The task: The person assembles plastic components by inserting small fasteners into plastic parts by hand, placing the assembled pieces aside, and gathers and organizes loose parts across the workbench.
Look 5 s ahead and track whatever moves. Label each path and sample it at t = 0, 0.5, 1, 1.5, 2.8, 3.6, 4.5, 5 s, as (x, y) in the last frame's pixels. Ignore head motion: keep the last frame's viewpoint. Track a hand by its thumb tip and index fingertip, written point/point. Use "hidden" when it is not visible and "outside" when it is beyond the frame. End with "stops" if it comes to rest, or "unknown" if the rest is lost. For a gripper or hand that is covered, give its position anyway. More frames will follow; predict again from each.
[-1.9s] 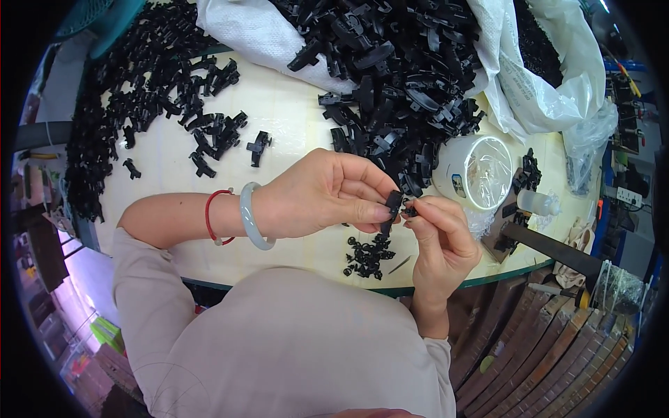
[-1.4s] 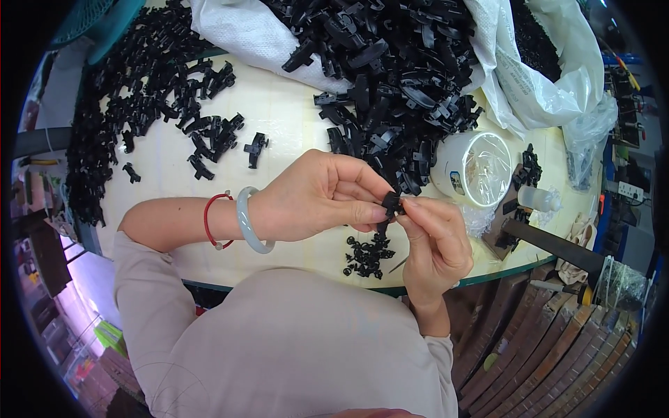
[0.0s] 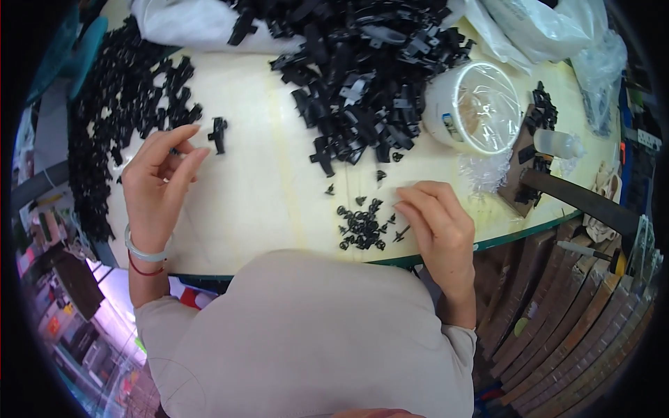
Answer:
black plastic clip: hidden hidden hidden hidden (298, 125) hidden (355, 183) (363, 187)
small black fastener: hidden (382, 189) (394, 192) (372, 240) (493, 116) (495, 118) (443, 173) (391, 185)
left hand: (200, 156)/(195, 130) (347, 202)/(354, 182) (384, 209)/(386, 197) (361, 250)/(361, 256) (295, 145)/(298, 116) (295, 156)/(288, 137) (338, 186)/(361, 158) (351, 188)/(376, 169)
right hand: (401, 209)/(404, 195) (393, 192)/(393, 182) (402, 196)/(400, 187) (392, 262)/(380, 242) (500, 128)/(503, 116) (502, 131)/(506, 116) (437, 180)/(454, 169) (392, 194)/(400, 182)

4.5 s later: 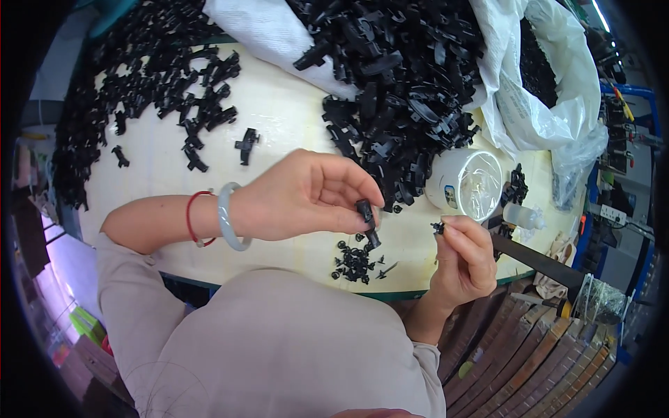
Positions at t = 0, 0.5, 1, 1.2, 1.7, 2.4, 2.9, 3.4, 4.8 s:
black plastic clip: (368, 223) (369, 226) (370, 230) (366, 233) (313, 197) (278, 171) (252, 151) stops
black plastic clip: hidden hidden hidden hidden (336, 191) (336, 191) (336, 193) (331, 187) (355, 213)
small black fastener: (438, 227) (397, 230) (385, 226) (379, 228) hidden hidden hidden hidden hidden
small black fastener: hidden hidden hidden hidden hidden (412, 264) (426, 247) (433, 242) (428, 238)
left hand: (354, 222)/(377, 203) (364, 226)/(381, 213) (360, 231)/(380, 221) (359, 233)/(374, 225) (301, 199)/(313, 181) (299, 175)/(307, 149) (328, 214)/(349, 187) (329, 207)/(336, 186) (337, 219)/(340, 205)
right hand: (431, 231)/(448, 225) (393, 237)/(406, 229) (385, 235)/(395, 225) (383, 237)/(388, 226) (410, 250)/(432, 231) (412, 270)/(417, 259) (433, 254)/(432, 237) (434, 251)/(438, 234) (424, 244)/(433, 233)

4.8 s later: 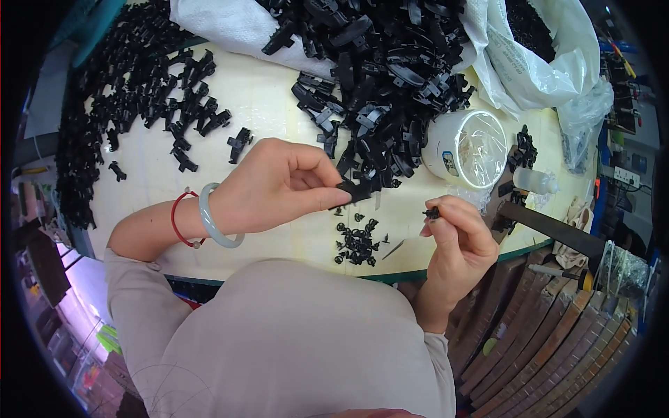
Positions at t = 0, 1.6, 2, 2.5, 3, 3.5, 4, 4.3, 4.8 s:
black plastic clip: (239, 144) (227, 131) hidden hidden hidden hidden hidden hidden hidden
black plastic clip: (352, 193) (263, 156) (235, 143) stops
black plastic clip: hidden hidden hidden (323, 118) (330, 125) (330, 113) (360, 180) (376, 209) (378, 211)
small black fastener: (432, 213) (275, 149) hidden hidden hidden hidden hidden hidden hidden
small black fastener: hidden hidden (393, 219) (429, 217) (447, 211) (477, 149) (480, 196) (401, 203) (392, 202)
left hand: (334, 202)/(337, 187) (257, 159)/(262, 150) (272, 127)/(267, 102) (297, 125)/(310, 102) (293, 126)/(311, 107) (292, 134)/(323, 115) (339, 176)/(357, 159) (369, 203)/(380, 199) (368, 206)/(380, 200)
right hand: (428, 220)/(437, 207) (369, 229)/(374, 211) (392, 229)/(395, 225) (426, 225)/(432, 214) (444, 221)/(454, 209) (484, 163)/(489, 151) (473, 205)/(484, 194) (402, 214)/(413, 202) (394, 210)/(400, 198)

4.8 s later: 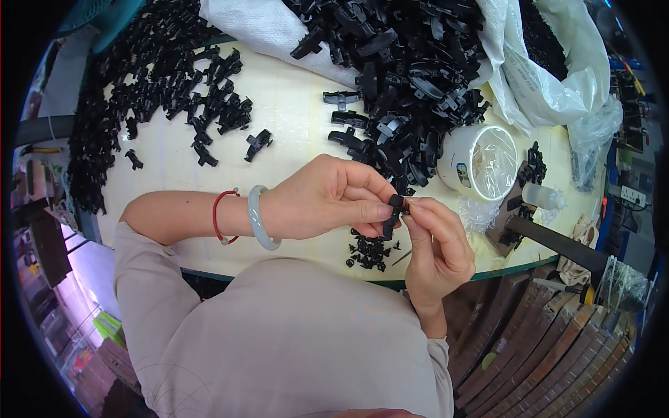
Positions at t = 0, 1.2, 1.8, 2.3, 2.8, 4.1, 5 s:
black plastic clip: (393, 215) hidden hidden hidden (270, 143) (270, 143) hidden
black plastic clip: (347, 140) (346, 143) (354, 152) (360, 190) (374, 195) (388, 202) (284, 153)
small black fastener: hidden hidden (451, 230) (491, 188) (494, 168) (400, 193) (295, 145)
left hand: (383, 210)/(394, 206) (320, 144)/(327, 123) (335, 151)/(340, 141) (354, 192)/(361, 181) (367, 197)/(379, 185) (379, 200)/(391, 192) (274, 155)/(283, 137)
right hand: (407, 216)/(414, 204) (426, 234)/(426, 224) (453, 237)/(456, 223) (487, 198)/(501, 190) (495, 181)/(502, 168) (400, 202)/(408, 189) (367, 229)/(365, 215)

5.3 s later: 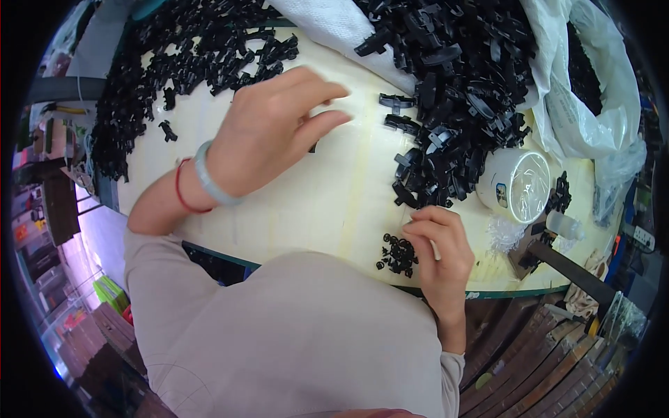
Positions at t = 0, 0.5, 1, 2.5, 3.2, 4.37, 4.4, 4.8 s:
black plastic clip: (396, 101) (392, 93) (417, 232) (434, 220) (428, 216) hidden hidden hidden
small black fastener: hidden (469, 237) (506, 227) (451, 213) (441, 209) hidden hidden hidden
small black fastener: hidden hidden hidden hidden hidden (478, 239) (479, 240) (539, 219)
left hand: (331, 119)/(336, 95) (376, 93)/(385, 82) (407, 226)/(425, 225) (427, 212)/(440, 209) (421, 211)/(431, 205) (391, 122)/(394, 107) (390, 123)/(393, 109) (387, 122)/(388, 112)
right hand: (410, 237)/(411, 229) (469, 246)/(475, 231) (502, 235)/(513, 229) (452, 219)/(459, 212) (435, 218)/(446, 210) (478, 248)/(480, 233) (478, 248)/(481, 234) (534, 227)/(548, 218)

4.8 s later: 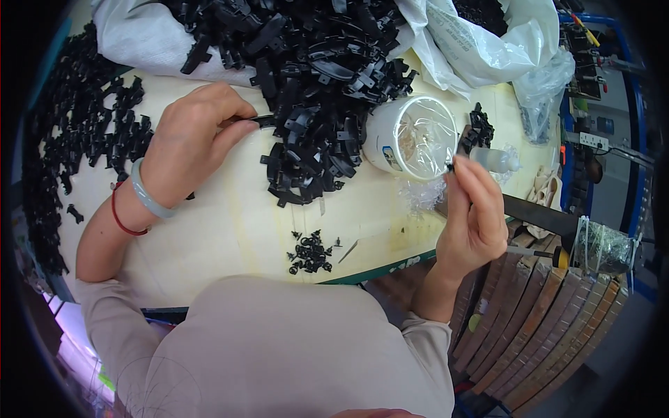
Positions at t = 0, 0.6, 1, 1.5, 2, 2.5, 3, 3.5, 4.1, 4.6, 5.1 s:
black plastic clip: (259, 121) (263, 120) (265, 121) (259, 115) (316, 196) (316, 196) (311, 204) (211, 162) (194, 159) (194, 159) hidden
black plastic clip: hidden hidden hidden hidden hidden hidden hidden (290, 192) (295, 193) (303, 195) (289, 175)
small black fastener: (451, 167) (431, 137) (433, 139) (435, 141) (397, 194) (340, 189) (324, 199) (223, 154) hidden hidden hidden
left hand: (246, 126)/(244, 115) (245, 124)/(243, 113) (248, 124)/(245, 111) (234, 116)/(234, 106) (303, 200)/(316, 187) (307, 201)/(319, 187) (304, 214)/(311, 205) (201, 170)/(204, 153) (268, 200)/(287, 190) (281, 191)/(286, 181) (281, 188)/(289, 176)
right hand: (448, 177)/(461, 164) (443, 157)/(439, 135) (443, 157)/(440, 139) (451, 157)/(442, 143) (393, 199)/(404, 190) (346, 195)/(348, 186) (338, 206)/(334, 197) (321, 237)/(322, 222) (345, 228)/(335, 213) (346, 236)/(349, 214) (315, 228)/(309, 218)

